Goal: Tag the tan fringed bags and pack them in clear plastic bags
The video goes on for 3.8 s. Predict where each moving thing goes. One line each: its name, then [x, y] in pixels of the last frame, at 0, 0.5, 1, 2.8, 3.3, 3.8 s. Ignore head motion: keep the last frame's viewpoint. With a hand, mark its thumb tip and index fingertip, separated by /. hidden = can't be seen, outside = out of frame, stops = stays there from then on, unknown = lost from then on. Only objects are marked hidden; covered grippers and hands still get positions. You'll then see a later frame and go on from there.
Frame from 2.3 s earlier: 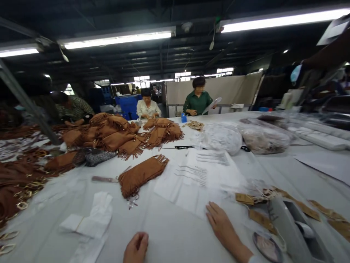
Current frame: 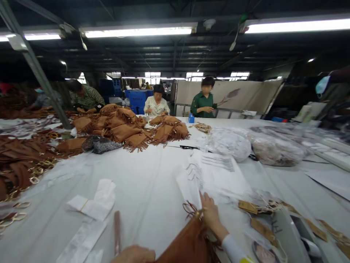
tan fringed bag: [186, 247] [186, 246] [186, 245] [189, 239] [193, 238] [195, 238]
clear printed plastic bag: [190, 183] [180, 181] [180, 176] stops
bundle of white paper strips: [89, 207] [89, 207] [89, 207] [89, 207] [89, 207] [86, 194]
right hand: [201, 209]/[197, 192] [184, 210]/[182, 194] [205, 244]/[205, 247] unknown

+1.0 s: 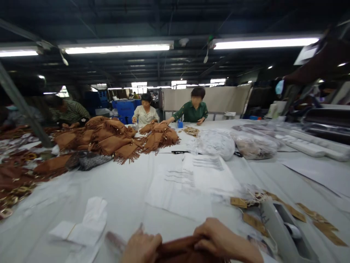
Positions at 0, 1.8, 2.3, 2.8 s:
tan fringed bag: [183, 251] [186, 243] [190, 243] [194, 243]
bundle of white paper strips: [74, 233] [74, 233] [74, 233] [71, 217]
left hand: [156, 251]/[158, 247] [129, 237]/[131, 236] outside [107, 214]/[105, 205]

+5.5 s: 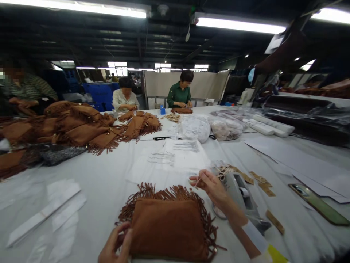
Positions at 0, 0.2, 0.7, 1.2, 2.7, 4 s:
tan fringed bag: [167, 226] [165, 224] [165, 224] [165, 224] [169, 223] [167, 216]
kraft hang tag with string: [203, 184] [184, 211] [168, 230] hidden [156, 262] [137, 253]
left hand: [136, 228]/[133, 220] [151, 222]/[149, 210] [153, 232]/[158, 228] [147, 245]/[150, 251] [115, 236]/[120, 248] [112, 226]/[114, 232]
right hand: [200, 171]/[198, 177] [179, 192]/[180, 196] [161, 210]/[163, 217] [160, 237]/[154, 226] [125, 235]/[127, 243] [117, 233]/[117, 239]

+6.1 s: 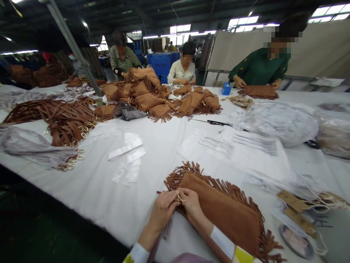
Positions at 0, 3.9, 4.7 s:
tan fringed bag: [220, 208] [211, 225] [216, 216]
kraft hang tag with string: [182, 206] [152, 209] hidden
left hand: [178, 202]/[181, 194] [181, 208]/[174, 176] [188, 199]/[194, 186]

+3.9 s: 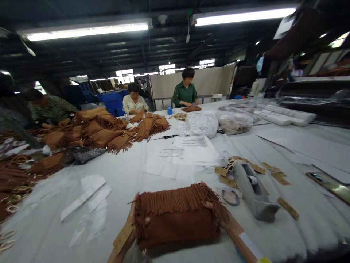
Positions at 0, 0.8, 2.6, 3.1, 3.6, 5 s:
tan fringed bag: [176, 217] [173, 201] [180, 206] [182, 200] [182, 200] [180, 189]
kraft hang tag with string: [123, 237] hidden [171, 216] [172, 214] [163, 215] [171, 214]
left hand: [150, 217]/[140, 193] [158, 208]/[160, 194] [178, 237]/[175, 232] [174, 227]/[173, 220] [165, 217]/[165, 210] [165, 202]/[166, 200]

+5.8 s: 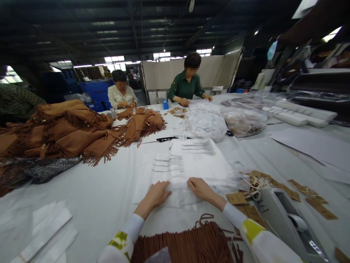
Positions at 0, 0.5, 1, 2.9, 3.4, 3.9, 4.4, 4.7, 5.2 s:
tan fringed bag: [183, 248] [183, 248] [183, 248] [183, 248] [183, 248] [183, 248] [183, 248] [183, 248] [170, 242]
clear printed plastic bag: [168, 179] [172, 171] [172, 182] [177, 139] [172, 176] [166, 202] [168, 204] [168, 209] [172, 220]
clear plastic bag with barcode: hidden hidden hidden [169, 148] [156, 153] stops
left hand: [171, 193]/[170, 186] [150, 179]/[153, 182] [140, 168]/[138, 165] unknown
right hand: [188, 181]/[190, 188] [204, 177]/[201, 180] [202, 167]/[206, 172] [201, 141]/[201, 135] [210, 196]/[210, 199] [211, 226]/[217, 231] [209, 230]/[218, 230] [216, 236]/[222, 241] outside

